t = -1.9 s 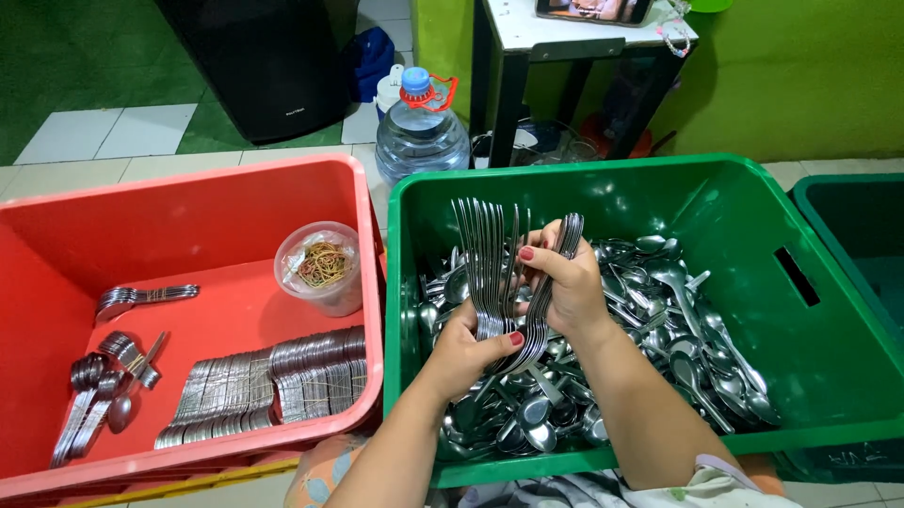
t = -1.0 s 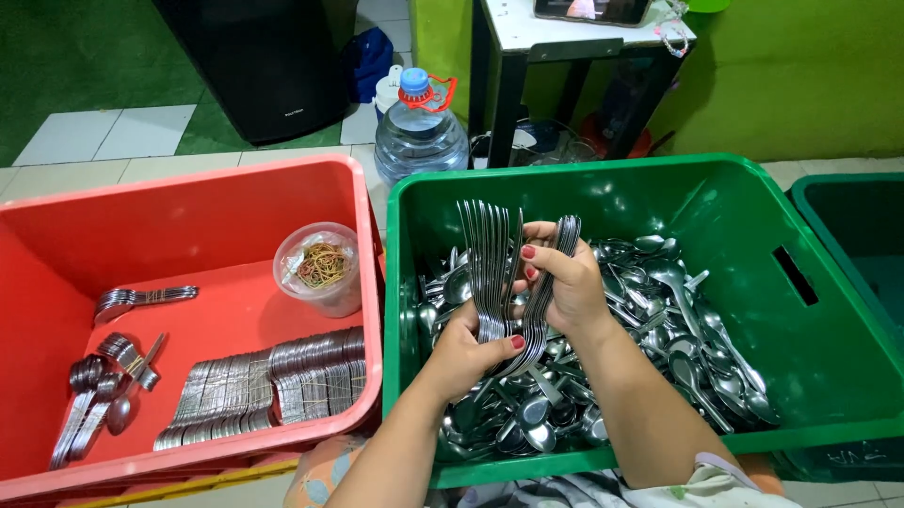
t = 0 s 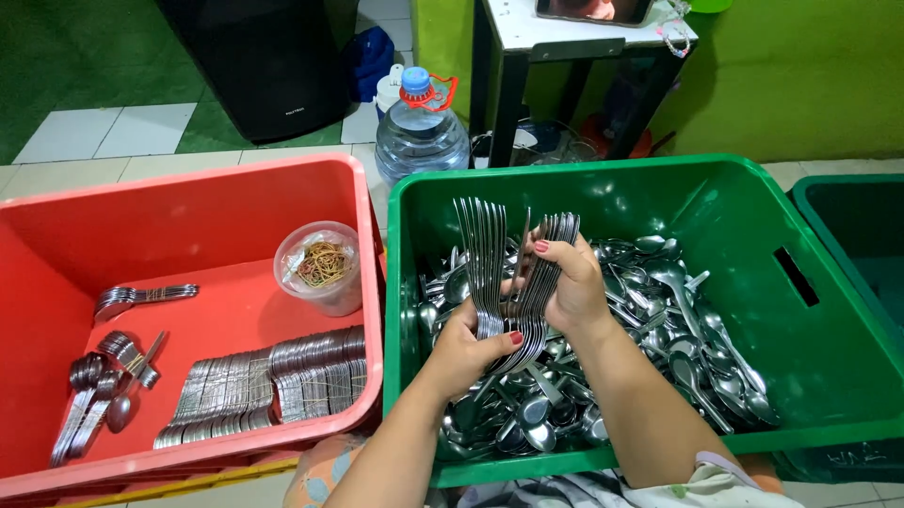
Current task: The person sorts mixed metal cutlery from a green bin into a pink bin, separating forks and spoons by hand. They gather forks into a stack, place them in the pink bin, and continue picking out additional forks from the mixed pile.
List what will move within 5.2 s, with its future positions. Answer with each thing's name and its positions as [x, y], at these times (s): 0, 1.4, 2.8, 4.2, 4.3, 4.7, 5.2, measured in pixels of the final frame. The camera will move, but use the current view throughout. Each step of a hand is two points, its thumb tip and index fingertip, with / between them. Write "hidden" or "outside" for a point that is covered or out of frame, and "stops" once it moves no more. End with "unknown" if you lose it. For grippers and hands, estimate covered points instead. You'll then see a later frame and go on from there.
left hand: [519, 339]/[510, 288] [520, 340]/[508, 307] [520, 337]/[513, 298] [519, 346]/[515, 290] [524, 347]/[518, 288] [524, 339]/[520, 288] [521, 335]/[515, 279]
right hand: [532, 238]/[536, 227] [512, 250]/[545, 254] [514, 248]/[520, 230] [512, 251]/[527, 227] [516, 252]/[525, 229] [511, 251]/[514, 231] [507, 252]/[536, 247]

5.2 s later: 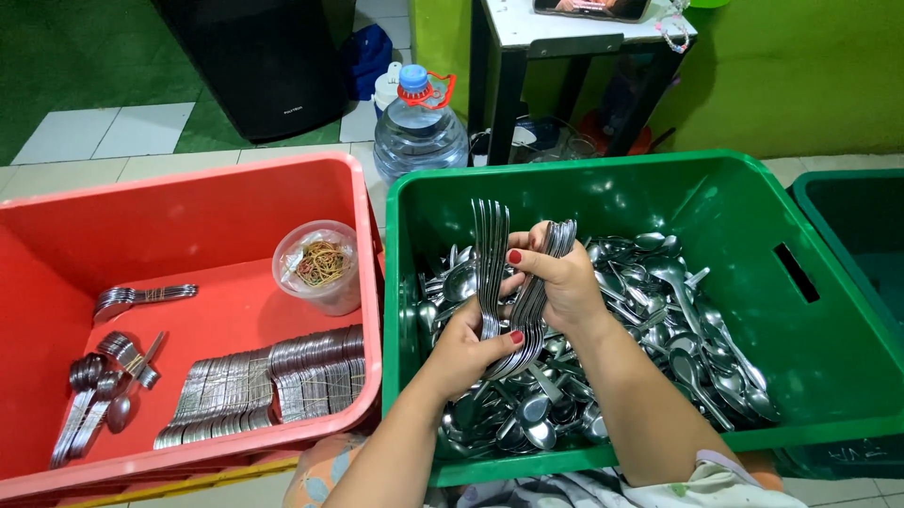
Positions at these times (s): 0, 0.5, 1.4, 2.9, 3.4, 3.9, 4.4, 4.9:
right hand: [506, 252]/[535, 247] [509, 249]/[541, 247] [508, 255]/[511, 234] [509, 252]/[537, 250] [519, 257]/[531, 232] [507, 260]/[510, 238] [510, 257]/[516, 240] [518, 260]/[524, 227]

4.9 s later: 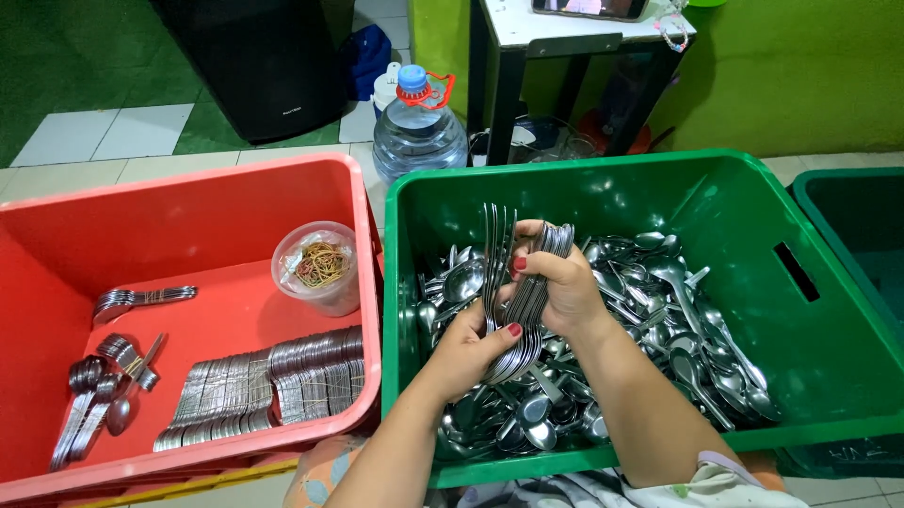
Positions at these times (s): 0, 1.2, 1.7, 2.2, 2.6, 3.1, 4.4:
left hand: [519, 330]/[519, 292] [513, 323]/[522, 297] [515, 324]/[524, 306] [519, 326]/[526, 315] [512, 323]/[523, 314] [509, 319]/[522, 308] [521, 326]/[528, 325]
right hand: [517, 259]/[523, 226] [502, 259]/[529, 249] [504, 260]/[528, 235] [502, 262]/[507, 236] [512, 267]/[521, 245] [516, 268]/[529, 246] [504, 262]/[503, 242]

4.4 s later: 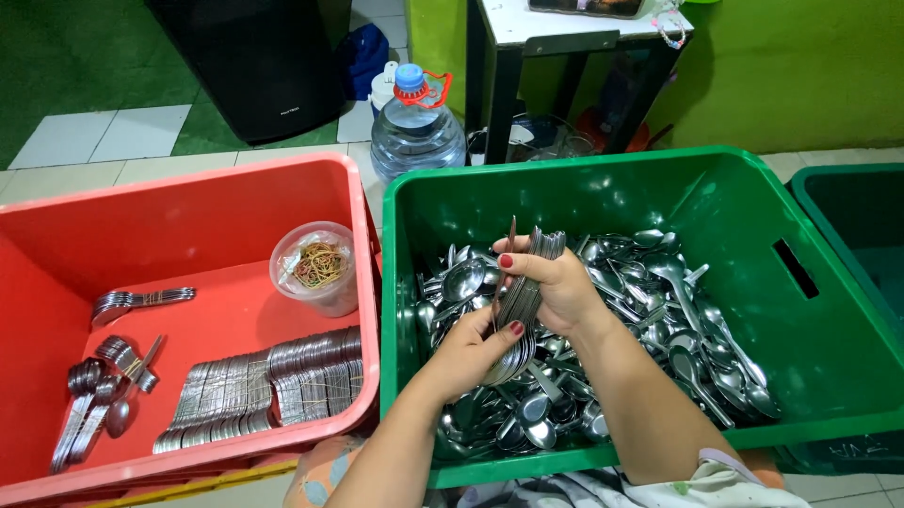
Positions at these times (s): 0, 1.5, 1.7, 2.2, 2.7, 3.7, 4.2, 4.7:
stack of metal cutlery: [521, 303] [539, 246] [538, 243] [535, 244] [520, 258] [505, 260] [532, 265] [518, 274]
yellow rubber band: hidden hidden hidden hidden [405, 202] hidden hidden [551, 214]
left hand: [518, 325]/[525, 324] [345, 256]/[348, 250] [336, 251]/[337, 245] [325, 264]/[319, 268] [400, 220]/[407, 221] [526, 315]/[504, 276] [529, 339]/[529, 305] [521, 340]/[532, 303]
right hand: [501, 261]/[500, 241] [531, 211]/[524, 235] [528, 219]/[523, 230] [523, 224]/[515, 236] [522, 224]/[507, 260] [485, 253]/[479, 263] [597, 204]/[550, 181] [533, 237]/[542, 193]

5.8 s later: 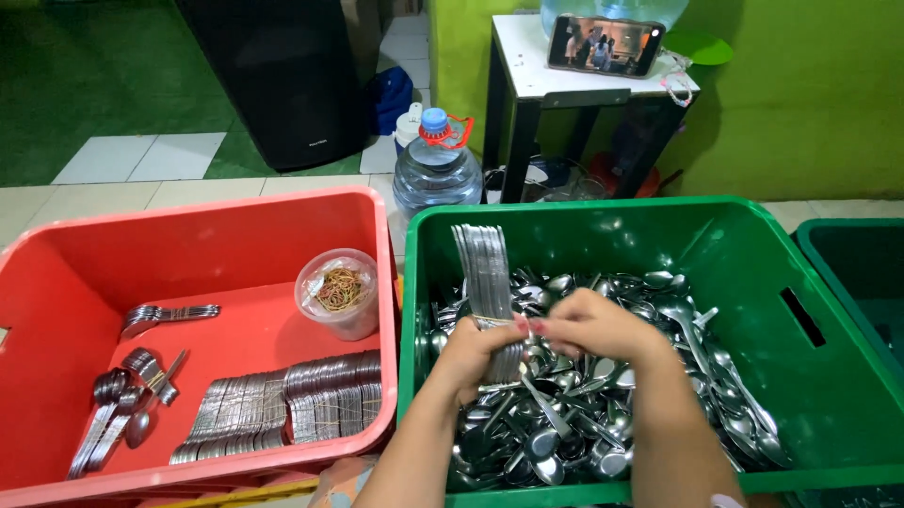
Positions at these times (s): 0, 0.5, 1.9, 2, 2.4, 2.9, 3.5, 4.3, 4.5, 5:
stack of metal cutlery: [490, 299] [494, 303] [545, 316] [526, 311] [553, 371] [535, 323] [556, 362] [562, 324] [551, 338] [347, 324]
yellow rubber band: [503, 323] [602, 269] [544, 317] [530, 304] [559, 364] [534, 305] [564, 350] [571, 318] [558, 332] [349, 311]
left hand: [526, 325]/[524, 327] [497, 291]/[525, 307] [558, 372]/[569, 355] [545, 334]/[554, 329] [531, 413]/[533, 407] [549, 329]/[560, 334] [568, 394]/[578, 407] [520, 331]/[531, 306] [534, 377]/[536, 311] [351, 360]/[368, 349]
right hand: [537, 329]/[560, 352] [598, 252]/[688, 216] [567, 272]/[561, 261] [551, 292]/[557, 241] [563, 332]/[539, 315] [628, 289]/[557, 247] [609, 297]/[617, 312] [668, 245]/[644, 277] [645, 249]/[619, 281] [578, 259]/[510, 272]

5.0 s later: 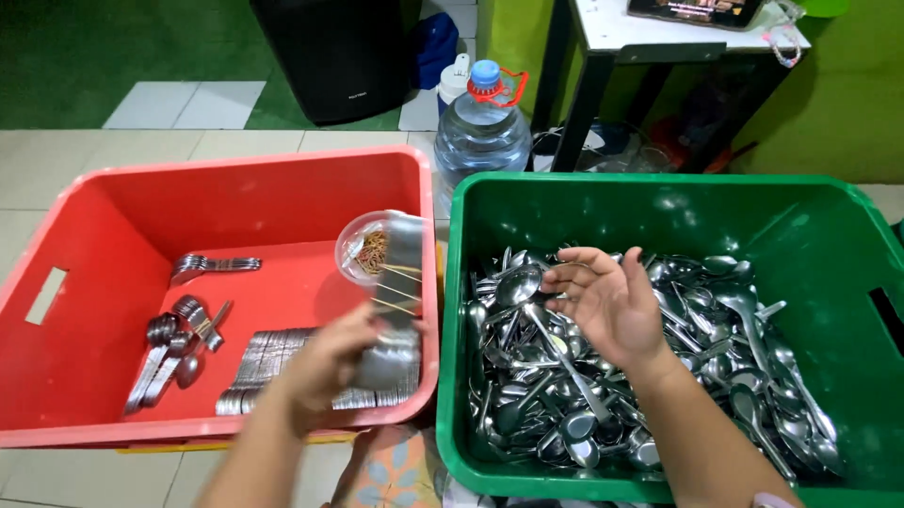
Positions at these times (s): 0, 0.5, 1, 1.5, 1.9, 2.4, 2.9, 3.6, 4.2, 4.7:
stack of metal cutlery: [397, 303] [354, 323] [382, 347] [385, 361] stops
yellow rubber band: [397, 288] [356, 313] [383, 331] [387, 347] stops
single metal spoon: hidden hidden hidden hidden hidden hidden hidden hidden [563, 290] [535, 288]
left hand: [392, 332]/[408, 321] [359, 395]/[361, 360] [389, 402]/[381, 392] [377, 385]/[370, 380] [375, 225]/[371, 201] [571, 276]/[567, 265] [547, 303]/[544, 284] [548, 291]/[545, 276] [556, 309]/[549, 290] [558, 312]/[552, 295]
right hand: [644, 244]/[563, 252] [657, 234]/[578, 246] [661, 234]/[584, 246] [655, 231]/[587, 244] [630, 229]/[596, 243] [606, 254]/[605, 259] [590, 318]/[593, 316] [637, 380]/[634, 376] [594, 300]/[587, 292] [550, 367]/[554, 362]

